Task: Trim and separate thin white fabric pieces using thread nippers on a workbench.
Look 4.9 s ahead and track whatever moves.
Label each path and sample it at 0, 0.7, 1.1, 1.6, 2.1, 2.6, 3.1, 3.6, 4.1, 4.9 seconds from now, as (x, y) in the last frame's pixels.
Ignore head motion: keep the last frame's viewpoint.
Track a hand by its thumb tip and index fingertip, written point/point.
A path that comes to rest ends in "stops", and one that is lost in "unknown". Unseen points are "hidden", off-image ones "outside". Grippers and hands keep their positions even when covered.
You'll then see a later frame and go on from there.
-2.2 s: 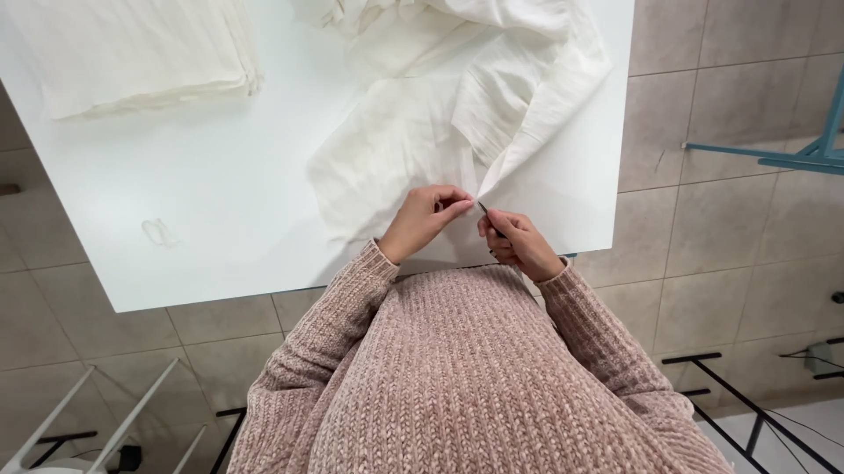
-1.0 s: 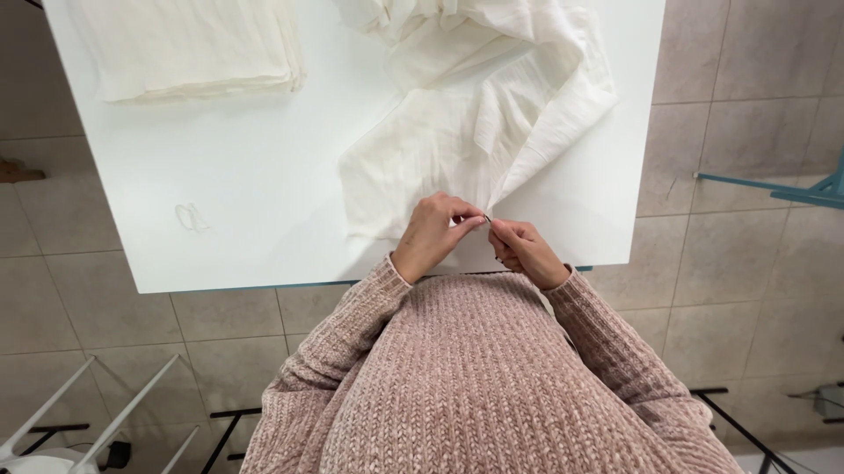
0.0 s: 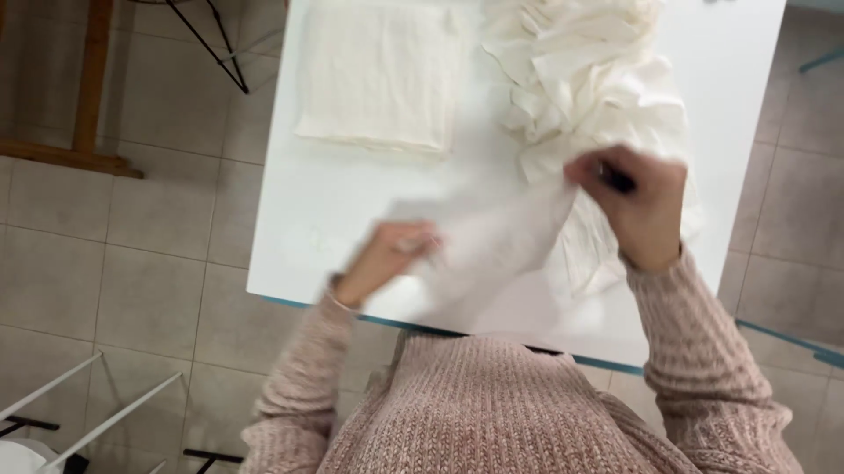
black thread nippers: (615, 178) (514, 123) (502, 203) (724, 295) (664, 218) (591, 173) (590, 206) (630, 179) (675, 149) (484, 235)
heap of linked white fabric: (587, 66) (587, 66) (587, 66) (587, 66) (553, 72) (554, 72) (630, 103) (608, 130) (584, 120) (596, 112)
thin white fabric piece: (494, 250) (411, 36) (386, 100) stops
thin white fabric piece: (593, 250) (593, 250) (593, 250) (636, 235) (500, 291) (501, 277) (529, 385) (472, 314) (441, 275) (442, 282)
thin white fabric piece: hidden hidden hidden hidden hidden hidden (685, 352) (668, 305) (571, 228) (554, 197)
left hand: (437, 244)/(444, 237) (326, 83)/(339, 74) (363, 147)/(383, 137) (622, 287)/(619, 255) (459, 303)/(459, 282) (561, 270)/(551, 265) (504, 472)/(497, 462) (468, 333)/(470, 328) (442, 234)/(444, 226) (472, 219)/(474, 219)
right hand: (569, 172)/(575, 163) (496, 108)/(496, 102) (499, 202)/(489, 187) (713, 278)/(708, 265) (657, 198)/(646, 192) (582, 157)/(582, 154) (576, 192)/(574, 188) (834, 140)/outside (642, 161)/(662, 133) (485, 221)/(475, 237)

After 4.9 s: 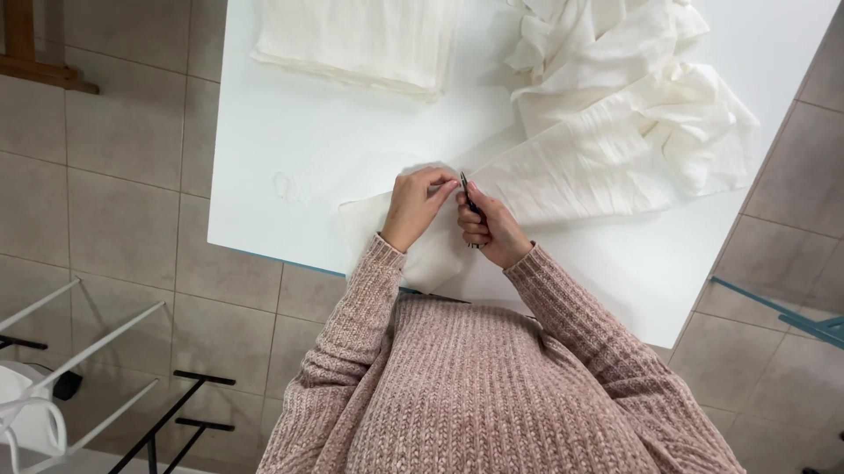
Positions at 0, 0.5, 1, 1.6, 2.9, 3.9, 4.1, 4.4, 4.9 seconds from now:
black thread nippers: (470, 198) (464, 195) (468, 195) (549, 168) (488, 16) (534, 245) (527, 270) (666, 136) (536, 173)
heap of linked white fabric: (613, 66) (613, 66) (613, 66) (613, 66) (613, 66) (613, 66) (643, 38) (634, 24) (613, 59)
thin white fabric piece: (422, 248) (419, 248) (417, 248) (426, 222) outside outside stops
thin white fabric piece: (567, 171) (567, 171) (567, 171) (567, 171) (567, 171) (564, 184) (559, 196) (559, 201) (503, 234)
left hand: (458, 179)/(460, 180) (453, 183)/(460, 183) (448, 186)/(456, 180) (379, 216)/(376, 207) outside (483, 169)/(479, 135) (581, 144)/(572, 107) (604, 125)/(598, 118) (512, 213)/(513, 209)
right hand: (471, 182)/(460, 200) (465, 191)/(464, 210) (468, 185)/(468, 203) (508, 166)/(513, 164) (461, 5)/outside (535, 227)/(518, 208) (528, 247)/(510, 229) (649, 128)/(639, 120) (536, 167)/(533, 158)

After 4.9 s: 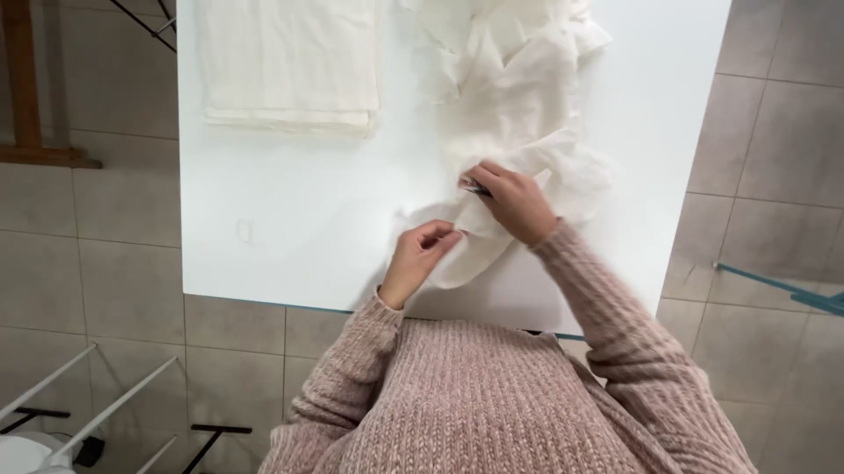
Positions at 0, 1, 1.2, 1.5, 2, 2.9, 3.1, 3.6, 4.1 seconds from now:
black thread nippers: (477, 190) (455, 258) (454, 257) (475, 243) (512, 121) (436, 92) (499, 85) (566, 230) (508, 290)
heap of linked white fabric: (514, 79) (521, 112) (521, 112) (521, 112) (521, 112) (521, 112) (521, 112) (541, 78) (521, 83)
thin white fabric piece: (462, 250) (424, 259) (426, 263) (437, 261) (393, 210) (321, 16) (294, 54) stops
thin white fabric piece: hidden (524, 195) (524, 195) (524, 195) (524, 195) (524, 195) (524, 195) (524, 195) (487, 251)
left hand: (458, 231)/(461, 226) (439, 250)/(442, 250) (441, 253)/(446, 252) (440, 257)/(440, 240) (351, 212)/(358, 199) (246, 87)/(248, 78) (304, 110)/(301, 93) (484, 183)/(474, 175) (450, 223)/(446, 211)
right hand: (477, 183)/(472, 176) (453, 250)/(454, 271) (453, 251)/(458, 272) (458, 248)/(460, 251) (462, 125)/(474, 126) (420, 91)/(417, 78) (499, 82)/(478, 74) (541, 226)/(554, 217) (493, 303)/(485, 287)

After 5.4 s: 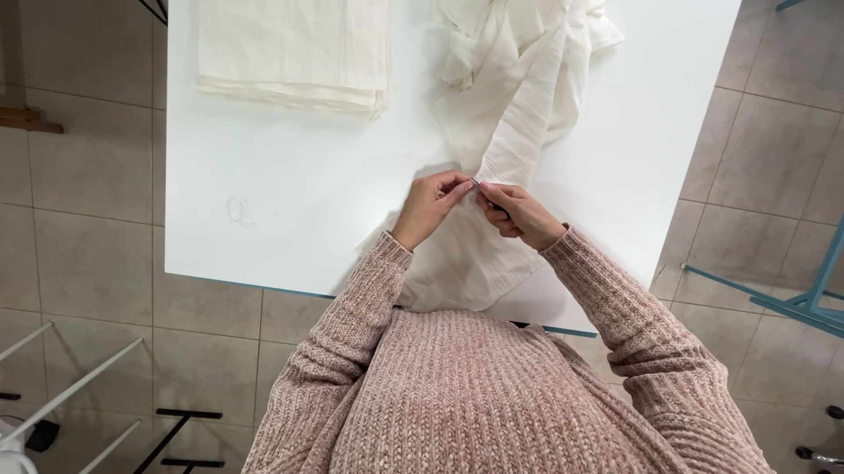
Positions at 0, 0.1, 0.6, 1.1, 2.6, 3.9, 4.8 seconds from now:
black thread nippers: (488, 196) (487, 196) (506, 179) (499, 204) (481, 189) outside (646, 234)
heap of linked white fabric: (521, 66) (521, 66) (521, 66) (521, 66) (521, 66) (521, 66) (560, 29)
thin white fabric piece: (462, 261) (462, 261) (465, 257) (450, 262) (448, 261) outside (352, 57)
thin white fabric piece: (514, 132) (514, 132) (514, 132) (514, 132) (514, 132) (514, 132) (559, 192)
left hand: (473, 184)/(476, 184) (472, 185)/(476, 185) (473, 193)/(479, 185) (466, 189)/(475, 185) (462, 193)/(469, 190) outside (539, 144)/(530, 124)
right hand: (485, 181)/(485, 208) (484, 181)/(487, 209) (491, 181)/(492, 184) (496, 180)/(492, 215) (487, 182)/(495, 212) outside (638, 206)/(622, 203)

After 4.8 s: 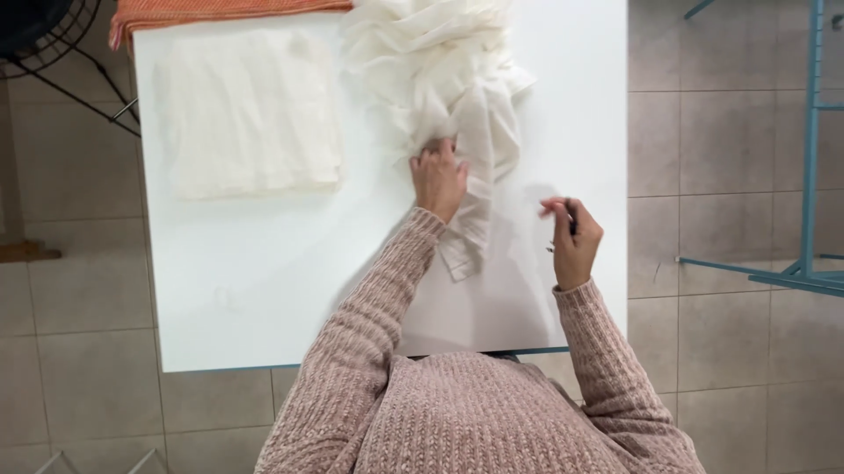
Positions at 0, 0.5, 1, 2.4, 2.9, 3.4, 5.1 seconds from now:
black thread nippers: (571, 224) (447, 127) hidden (435, 243) (434, 240) (429, 234) outside
heap of linked white fabric: (448, 66) (410, 69) (445, 81) stops
thin white fabric piece: (468, 204) (436, 249) (426, 360) (384, 275) (382, 284) (385, 290) (195, 34)
left hand: (467, 165)/(454, 149) (441, 257)/(456, 246) (389, 397)/(401, 399) (411, 228)/(414, 227) (408, 231)/(416, 230) (412, 235)/(415, 232) unknown
right hand: (556, 200)/(543, 202) (421, 134)/(413, 140) (759, 231)/(768, 209) (435, 226)/(427, 250) (434, 226)/(431, 247) (434, 230)/(435, 249) outside

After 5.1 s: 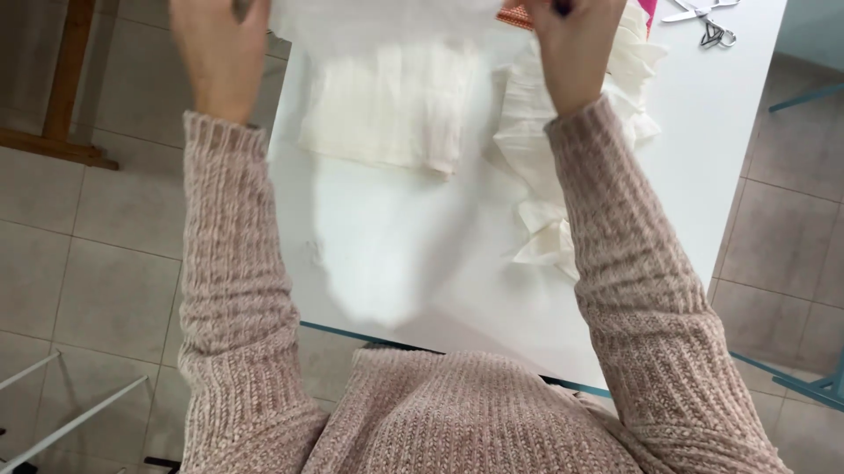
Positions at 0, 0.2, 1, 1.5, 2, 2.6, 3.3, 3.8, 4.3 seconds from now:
black thread nippers: (562, 7) (514, 89) (603, 246) (575, 237) (678, 275) (696, 297) (492, 281) (497, 274) (495, 272)
heap of linked white fabric: (580, 118) (580, 118) (580, 118) (580, 118) (614, 154) (566, 180) stops
thin white fabric piece: (389, 20) (397, 43) (390, 143) stops
thin white fabric piece: (547, 240) (547, 240) (575, 268) (586, 286) (600, 346) (438, 356) (445, 323) (449, 316) (450, 317)
right hand: outside/(516, 9) (482, 78)/(485, 73) (577, 245)/(580, 221) (563, 240)/(567, 226) (641, 277)/(649, 256) (649, 299)/(652, 280) (498, 266)/(480, 278) (503, 258)/(489, 278) (500, 255)/(488, 276)

